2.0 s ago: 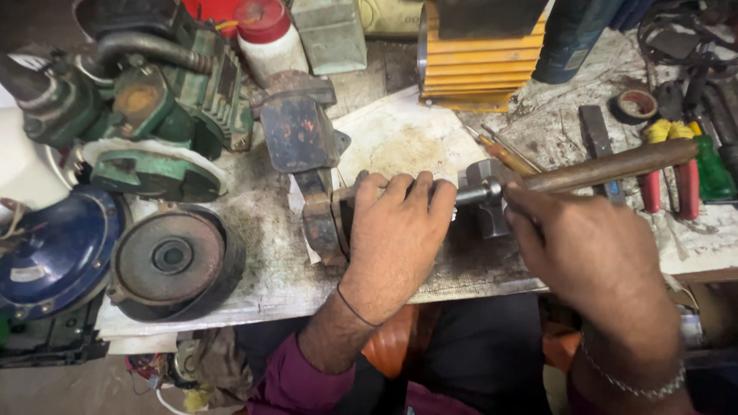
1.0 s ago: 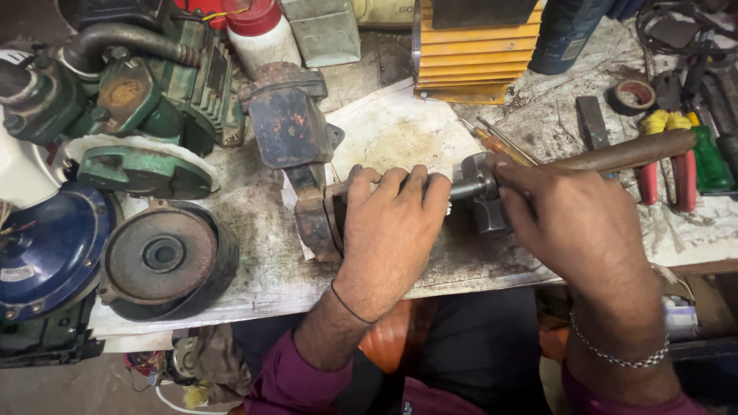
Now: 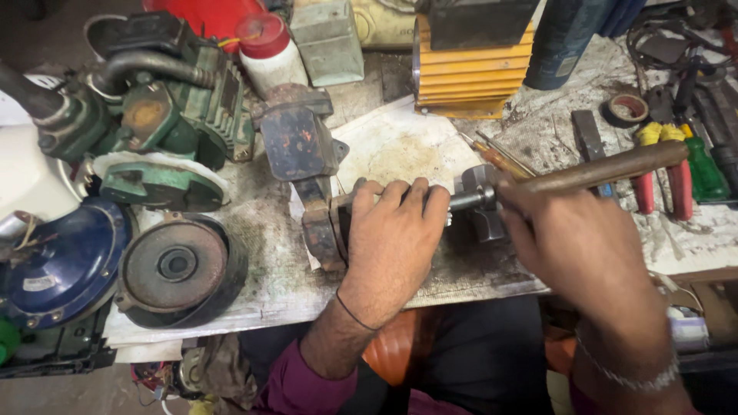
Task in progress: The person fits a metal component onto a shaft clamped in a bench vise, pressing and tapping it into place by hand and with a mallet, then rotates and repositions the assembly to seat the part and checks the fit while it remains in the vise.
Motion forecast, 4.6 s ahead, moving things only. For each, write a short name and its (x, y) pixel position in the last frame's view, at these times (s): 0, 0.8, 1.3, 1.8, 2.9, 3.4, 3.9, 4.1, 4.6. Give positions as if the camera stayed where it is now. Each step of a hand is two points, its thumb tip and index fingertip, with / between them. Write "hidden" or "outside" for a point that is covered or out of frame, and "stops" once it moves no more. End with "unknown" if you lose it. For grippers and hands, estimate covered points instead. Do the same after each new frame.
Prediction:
silver motor rotor with steel shaft: (451, 205) (449, 205) (447, 205) (448, 206) (448, 206) (449, 206) (436, 207) stops
left hand: (421, 222)/(431, 198) (417, 221)/(430, 194) (417, 223)/(429, 195) (418, 225)/(430, 197) (418, 224)/(431, 194) (420, 221)/(431, 195) (427, 242)/(419, 184) (408, 224)/(409, 180) (412, 223)/(414, 181)

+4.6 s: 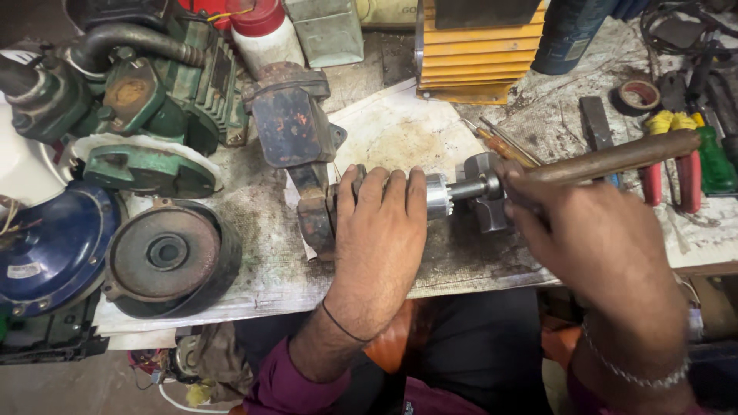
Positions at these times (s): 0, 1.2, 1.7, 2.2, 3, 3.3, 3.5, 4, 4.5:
left hand: (411, 212)/(414, 169) (407, 212)/(412, 172) (408, 209)/(413, 173) (409, 209)/(412, 178) (409, 209)/(411, 176) (408, 211)/(412, 176) (409, 209)/(411, 175) (409, 211)/(414, 179) (429, 224)/(413, 171)
right hand: (513, 215)/(513, 178) (503, 210)/(505, 177) (495, 212)/(507, 183) (498, 204)/(508, 181) (492, 204)/(499, 167) (496, 206)/(503, 171) (494, 209)/(499, 168) (492, 211)/(495, 157) (496, 203)/(504, 169)

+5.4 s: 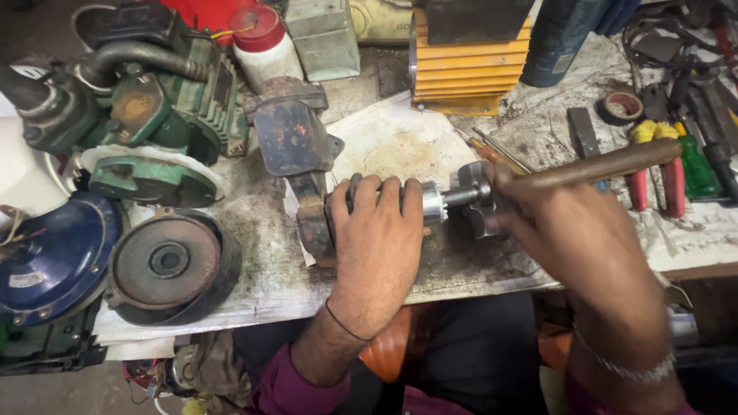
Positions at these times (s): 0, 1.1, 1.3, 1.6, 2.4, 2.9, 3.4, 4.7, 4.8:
left hand: (425, 228)/(412, 183) (434, 235)/(410, 181) (427, 226)/(410, 175) (420, 219)/(417, 173) (421, 218)/(427, 179) (422, 217)/(430, 194) (423, 215)/(428, 194) (424, 253)/(423, 152) (428, 253)/(428, 153)
right hand: (488, 219)/(496, 179) (495, 217)/(502, 180) (499, 218)/(506, 187) (500, 213)/(508, 186) (494, 219)/(504, 184) (499, 216)/(503, 179) (487, 215)/(497, 186) (515, 195)/(515, 175) (516, 193)/(515, 174)

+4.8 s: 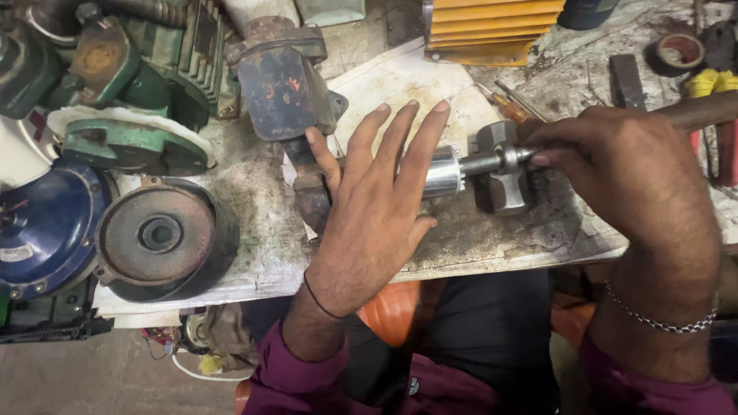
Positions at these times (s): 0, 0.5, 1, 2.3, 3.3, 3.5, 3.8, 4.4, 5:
silver motor rotor with steel shaft: (437, 172) (432, 174) (432, 174) (451, 174) (448, 172) (448, 171) (447, 171) (449, 169) (455, 168)
left hand: (439, 223)/(443, 113) (404, 241)/(370, 125) (401, 242)/(365, 138) (446, 206)/(438, 148) (437, 202)/(431, 149) (440, 201)/(434, 145) (437, 199)/(432, 148) (428, 181)/(432, 147) (432, 181)/(440, 144)
right hand: (539, 157)/(539, 135) (544, 162)/(544, 137) (544, 160)/(548, 139) (576, 155)/(588, 119) (530, 180)/(516, 142) (524, 167)/(510, 133) (525, 159)/(511, 131) (525, 165)/(514, 136) (522, 177)/(525, 151)

